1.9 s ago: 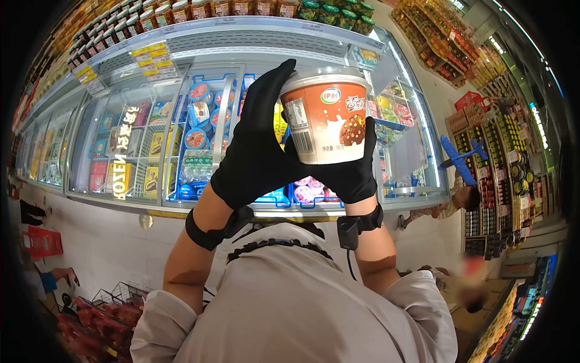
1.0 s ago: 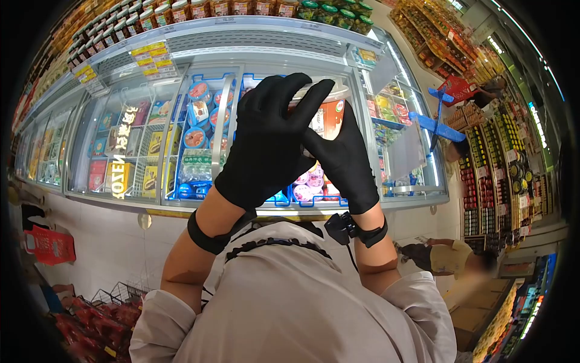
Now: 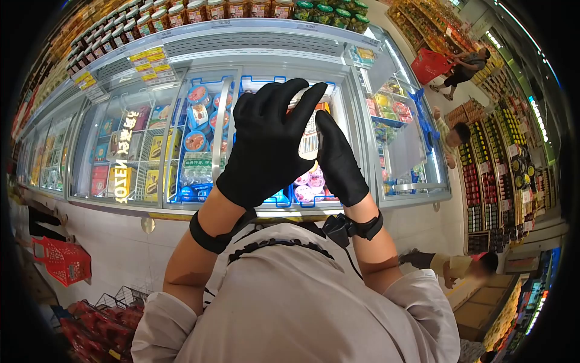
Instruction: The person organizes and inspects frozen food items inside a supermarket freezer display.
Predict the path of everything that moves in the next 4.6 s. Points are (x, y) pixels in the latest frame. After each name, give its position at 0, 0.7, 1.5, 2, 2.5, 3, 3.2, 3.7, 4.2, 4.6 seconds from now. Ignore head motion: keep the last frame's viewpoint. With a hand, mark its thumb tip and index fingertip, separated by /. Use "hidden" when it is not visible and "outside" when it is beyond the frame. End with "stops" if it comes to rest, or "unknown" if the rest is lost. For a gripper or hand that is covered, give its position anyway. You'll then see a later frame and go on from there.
brown and white ice cream tub with clear lid: (310, 125) (306, 118) (280, 122) (297, 149) (320, 150) (321, 144) (324, 139) (327, 126) (321, 120) (302, 118)
left hand: (305, 144)/(320, 89) (317, 144)/(308, 75) (286, 148)/(263, 97) (295, 164)/(290, 132) (317, 160)/(310, 139) (321, 140)/(315, 134) (319, 133)/(315, 127) (302, 135)/(305, 128) (302, 130)/(295, 120) (294, 130)/(291, 130)
right hand: (305, 141)/(306, 112) (304, 120)/(292, 107) (292, 133)/(281, 125) (298, 152)/(295, 154) (325, 153)/(319, 154) (325, 145)/(323, 142) (327, 139)/(324, 139) (327, 131)/(330, 128) (321, 126)/(321, 120) (306, 120)/(304, 118)

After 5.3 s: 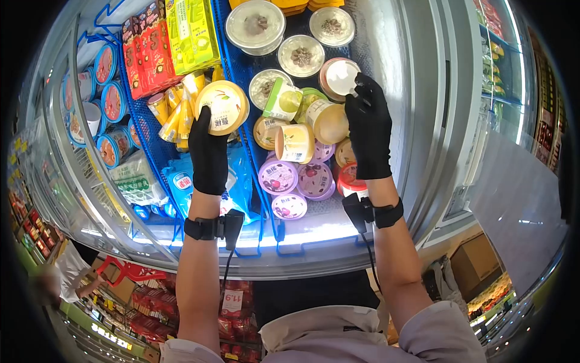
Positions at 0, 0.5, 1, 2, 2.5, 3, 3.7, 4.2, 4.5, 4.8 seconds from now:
yellow-lidded ice cream cup: (222, 107) (240, 109) (233, 121) (281, 119) (319, 139) (317, 147) stops
pink peach ice cream cup: (340, 79) (333, 69) (352, 83) (349, 137) (347, 105) (345, 113) (314, 131) (321, 128) (316, 135) (319, 137)
left hand: (222, 121)/(216, 106) (247, 127)/(232, 107) (245, 139)/(223, 120) (268, 112)/(267, 90) (326, 132)/(323, 111) (310, 133)/(309, 113) (303, 119)/(300, 105) (312, 146)/(283, 100) (328, 171)/(307, 123) (328, 178)/(304, 131)
right hand: (346, 96)/(358, 78) (326, 78)/(342, 51) (330, 100)/(340, 80) (332, 148)/(352, 120) (341, 124)/(359, 105) (359, 119)/(358, 103) (325, 135)/(325, 107) (337, 122)/(337, 101) (324, 136)/(317, 114) (332, 138)/(318, 113)

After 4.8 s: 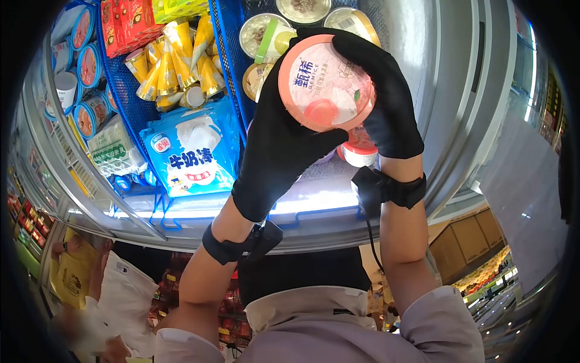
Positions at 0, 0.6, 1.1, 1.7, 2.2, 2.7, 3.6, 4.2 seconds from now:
pink peach ice cream cup: (326, 83) (306, 107) (291, 101) (240, 111) (262, 123) (380, 160) (377, 132) (367, 78)
yellow-lidded ice cream cup: (355, 27) (355, 27) (355, 27) (355, 27) (355, 27) (363, 41) (315, 67) hidden
left hand: (339, 135)/(308, 72) (279, 98)/(274, 64) (246, 100)/(261, 75) (209, 148)/(190, 87) (223, 128)/(232, 87) (369, 62)/(389, 30) (314, 88)/(352, 54) (392, 86)/(386, 68)
right hand: (349, 80)/(332, 47) (288, 131)/(314, 73) (261, 145)/(306, 73) (207, 146)/(259, 79) (216, 152)/(276, 97) (352, 175)/(388, 151) (377, 148)/(422, 120) (358, 90)/(413, 67)

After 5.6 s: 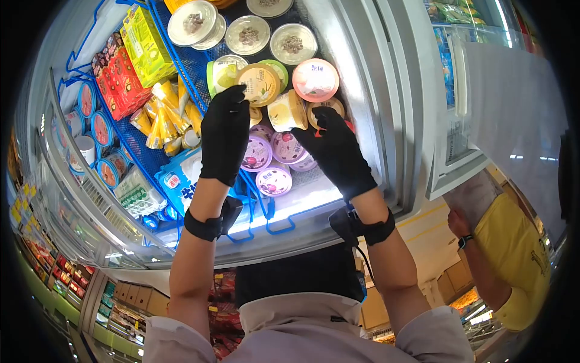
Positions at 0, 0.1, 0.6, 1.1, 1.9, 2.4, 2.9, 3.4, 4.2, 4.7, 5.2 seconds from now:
yellow-lidded ice cream cup: (287, 112) (287, 110) (289, 111) (300, 127) (315, 117) (311, 89) (310, 84) stops
purple grape ice cream cup: (289, 146) (289, 146) (289, 146) (289, 146) (295, 146) (293, 152) (279, 143) (281, 149) (266, 151) stops
left hand: (251, 95)/(249, 81) (231, 117)/(227, 101) (250, 95)/(247, 63) (259, 101)/(268, 53) (285, 153)/(295, 126) (292, 168)/(296, 131) (286, 166)/(265, 119) (273, 166)/(255, 129) (261, 172)/(244, 129) (264, 178)/(241, 127) (269, 186)/(240, 126)
right hand: (303, 145)/(316, 112) (289, 136)/(294, 108) (283, 98)/(283, 96) (284, 131)/(304, 109) (306, 129)/(323, 85) (307, 107)/(305, 62) (284, 164)/(296, 132) (285, 141)/(285, 128) (265, 155)/(269, 122) (265, 151)/(266, 121) (267, 143)/(263, 124)

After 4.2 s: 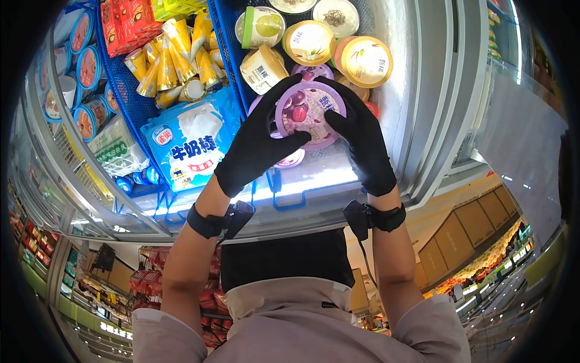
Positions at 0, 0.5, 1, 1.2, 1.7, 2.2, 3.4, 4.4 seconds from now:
purple grape ice cream cup: (310, 114) (307, 113) (312, 115) (303, 109) (300, 122) (300, 117) (316, 116) (317, 128)
left hand: (309, 136)/(294, 84) (311, 143)/(291, 80) (317, 153)/(298, 78) (304, 146)/(296, 88) (277, 102)/(283, 90) (275, 111)/(285, 83) (307, 149)/(298, 94) (326, 167)/(321, 97)
right hand: (323, 117)/(323, 84) (323, 113)/(321, 82) (330, 104)/(318, 84) (321, 113)/(320, 78) (308, 122)/(321, 102) (319, 116)/(319, 92) (310, 132)/(331, 74) (332, 127)/(327, 98)

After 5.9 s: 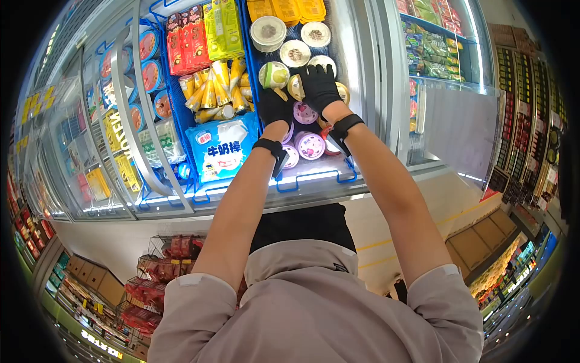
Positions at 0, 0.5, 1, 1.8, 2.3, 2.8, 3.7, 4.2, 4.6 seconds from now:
yellow-lidded ice cream cup: (339, 93) (339, 93) (339, 93) (339, 93) (339, 93) (339, 93) (336, 100) (312, 114) (309, 120)
yellow-lidded ice cream cup: (297, 87) (297, 87) (297, 87) (297, 87) (299, 88) (318, 129) (333, 126) (331, 121) (337, 122)
green-lidded ice cream cup: (275, 75) (275, 75) (273, 77) (292, 114) (261, 97) (295, 74) (305, 87) stops
left hand: (291, 97)/(272, 92) (278, 101)/(275, 92) (280, 104)/(270, 90) (302, 126)/(290, 96) (274, 104)/(251, 85) (301, 83)/(288, 57) (326, 109)/(350, 81) (320, 123)/(322, 91) (307, 132)/(318, 110)
right hand: (305, 90)/(301, 71) (287, 77)/(289, 66) (264, 71)/(277, 66) (311, 98)/(312, 77) (304, 87)/(300, 80) (314, 147)/(324, 108) (334, 135)/(347, 112) (327, 131)/(345, 107) (345, 145)/(348, 131)

